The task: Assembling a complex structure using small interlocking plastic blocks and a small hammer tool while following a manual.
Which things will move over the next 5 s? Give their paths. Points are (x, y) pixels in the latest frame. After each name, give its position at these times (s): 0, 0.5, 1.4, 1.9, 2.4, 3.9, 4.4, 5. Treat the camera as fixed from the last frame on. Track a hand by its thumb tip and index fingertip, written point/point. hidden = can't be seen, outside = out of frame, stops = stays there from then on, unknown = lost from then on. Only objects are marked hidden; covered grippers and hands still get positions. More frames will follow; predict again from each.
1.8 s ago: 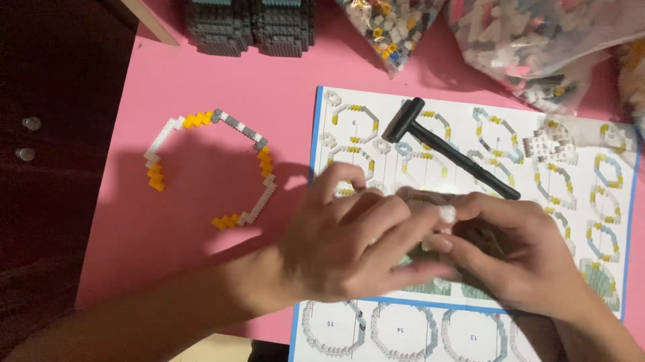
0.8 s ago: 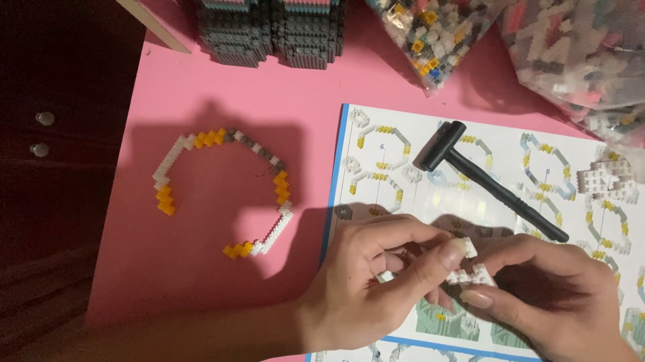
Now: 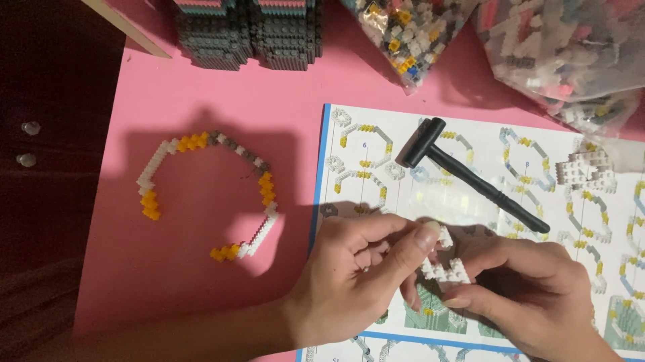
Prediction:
white C-shaped block assembly: (443, 259) (434, 246) (432, 266) (431, 278) (426, 248) (429, 258) stops
short white block strip: hidden hidden hidden hidden (557, 234) (451, 249) (449, 251) (447, 255)
left hand: (433, 239)/(443, 253) (421, 217)/(428, 241) (456, 263)/(450, 283) (438, 244)/(432, 260) (422, 227)/(441, 231) (428, 231)/(440, 235) (423, 218)/(405, 265) (419, 215)/(364, 248)
right hand: (443, 297)/(455, 288) (559, 313)/(532, 301) (625, 46)/(608, 36) unknown

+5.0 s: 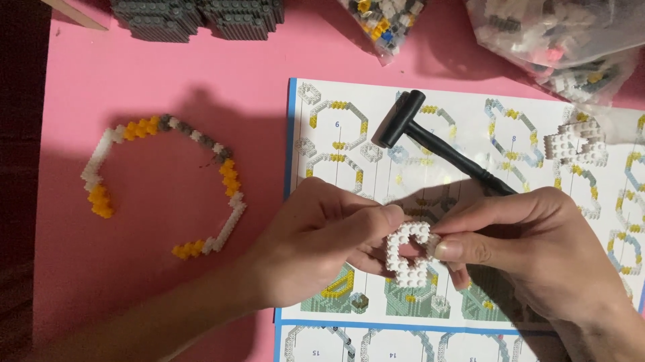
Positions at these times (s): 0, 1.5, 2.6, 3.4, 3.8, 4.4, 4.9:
white C-shaped block assembly: (410, 254) (410, 261) (408, 250) (404, 227) (409, 235) (410, 242) (412, 246)
left hand: (399, 209)/(339, 247) (410, 223)/(408, 266) (410, 245)/(428, 228) (418, 234)/(416, 229) (410, 209)/(412, 241) (410, 225)/(421, 232) (413, 228)/(423, 248)
right hand: (441, 252)/(433, 230) (442, 256)/(436, 237) (436, 247)/(436, 233) (438, 240)/(436, 251) (439, 247)/(434, 251) (442, 242)/(429, 243) (440, 250)/(426, 241)

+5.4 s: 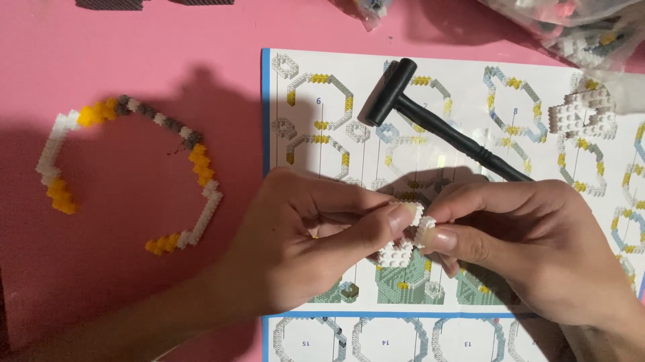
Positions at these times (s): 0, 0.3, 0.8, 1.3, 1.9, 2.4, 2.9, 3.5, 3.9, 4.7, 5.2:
white C-shaped block assembly: (399, 238) (399, 240) (398, 242) (399, 242) (400, 237) (402, 243) (403, 239) (404, 237) (403, 237) (421, 221) (386, 191)
short white block strip: (424, 230) (424, 231) (424, 232) (424, 230) (426, 229) (428, 232) (429, 230) (430, 229) (430, 229) (447, 219) (462, 205)
left hand: (403, 219)/(418, 239) (403, 221)/(419, 239) (404, 222)/(414, 245) (402, 212)/(417, 236) (389, 197)/(394, 248) (405, 214)/(414, 240) (401, 209)/(417, 236) (382, 177)/(406, 226) (378, 180)/(409, 219) (425, 269)/(425, 245) (412, 220)/(364, 207)
right hand: (427, 240)/(417, 226) (428, 241)/(415, 229) (423, 244)/(413, 234) (425, 241)/(417, 233) (425, 236)/(418, 234) (427, 242)/(421, 236) (430, 240)/(425, 233) (429, 238)/(426, 233) (428, 237)/(425, 231) (445, 227)/(443, 233) (468, 208)/(460, 217)

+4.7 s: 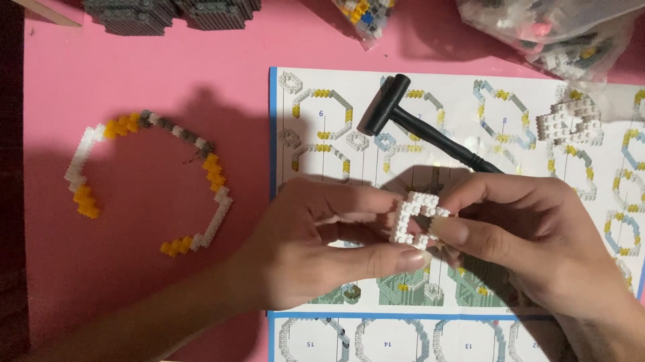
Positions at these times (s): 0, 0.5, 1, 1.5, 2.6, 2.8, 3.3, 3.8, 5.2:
white C-shaped block assembly: (414, 220) (381, 192) (388, 190) (402, 202) (396, 179) (387, 169) (395, 197) (394, 209) (356, 162)
short white block strip: (439, 218) (454, 206) (450, 208) (457, 216) (458, 234) (462, 220) (431, 198) (452, 193) hidden
left hand: (417, 263)/(416, 241) (405, 219)/(360, 206) (403, 225)/(379, 163) (413, 237)/(405, 215) (399, 214)/(433, 197) (381, 197)/(403, 165) (395, 190)/(401, 207) (387, 187)/(407, 214) (352, 139)/(380, 142)
right hand: (438, 226)/(436, 232) (459, 209)/(453, 218) (454, 210)/(453, 220) (463, 222)/(457, 220) (463, 246)/(462, 245) (465, 228)/(461, 225) (439, 206)/(432, 204) (459, 198)/(457, 200) outside

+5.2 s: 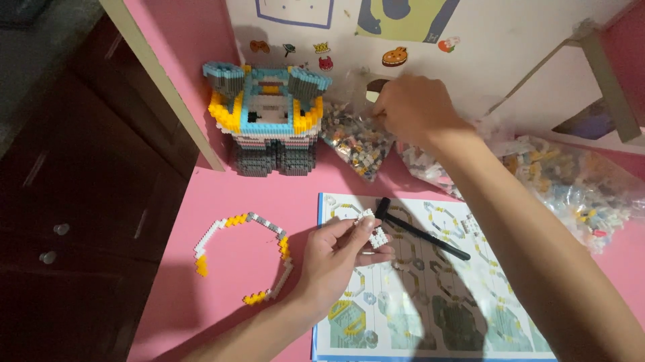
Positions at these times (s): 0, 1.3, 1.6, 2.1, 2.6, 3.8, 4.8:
white C-shaped block assembly: (373, 230) (390, 254) (400, 289) (400, 289) (400, 289) (385, 238) (389, 248)
tiny white block: hidden hidden hidden (425, 260) (425, 279) (413, 255) (402, 260)
left hand: (369, 222)/(380, 227) (382, 252)/(384, 216) (386, 240)/(395, 244) (386, 279)/(395, 257) (397, 284)/(405, 263) (395, 257)/(395, 254) (395, 267)/(380, 273)
right hand: (390, 114)/(373, 122) (378, 105)/(385, 106) (409, 162)/(411, 161) (426, 265)/(422, 257) (424, 290)/(427, 274) (418, 262)/(410, 254) (411, 262)/(404, 259)

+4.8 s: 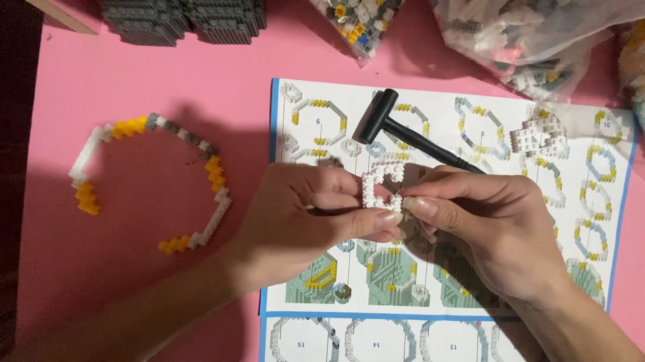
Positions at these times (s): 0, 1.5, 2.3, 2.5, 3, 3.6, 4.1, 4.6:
white C-shaped block assembly: (382, 187) (380, 193) (378, 196) (379, 198) (385, 188) (349, 173) (356, 180) (354, 180)
small black hammer: (416, 141) (416, 141) (416, 141) (416, 141) (419, 141) (486, 127) (429, 172) (418, 183)
left hand: (388, 218)/(360, 225) (383, 225)/(328, 235) (384, 224)/(345, 244) (385, 225)/(349, 245) (392, 225)/(379, 187) (355, 155)/(350, 162) (363, 171)/(357, 161) (364, 168)/(351, 163)
right hand: (416, 206)/(405, 200) (410, 208)/(403, 205) (403, 210)/(397, 206) (400, 207)/(396, 207) (446, 173)/(446, 140) (522, 149)/(522, 149) (481, 136)/(504, 203) (459, 147)/(485, 202)

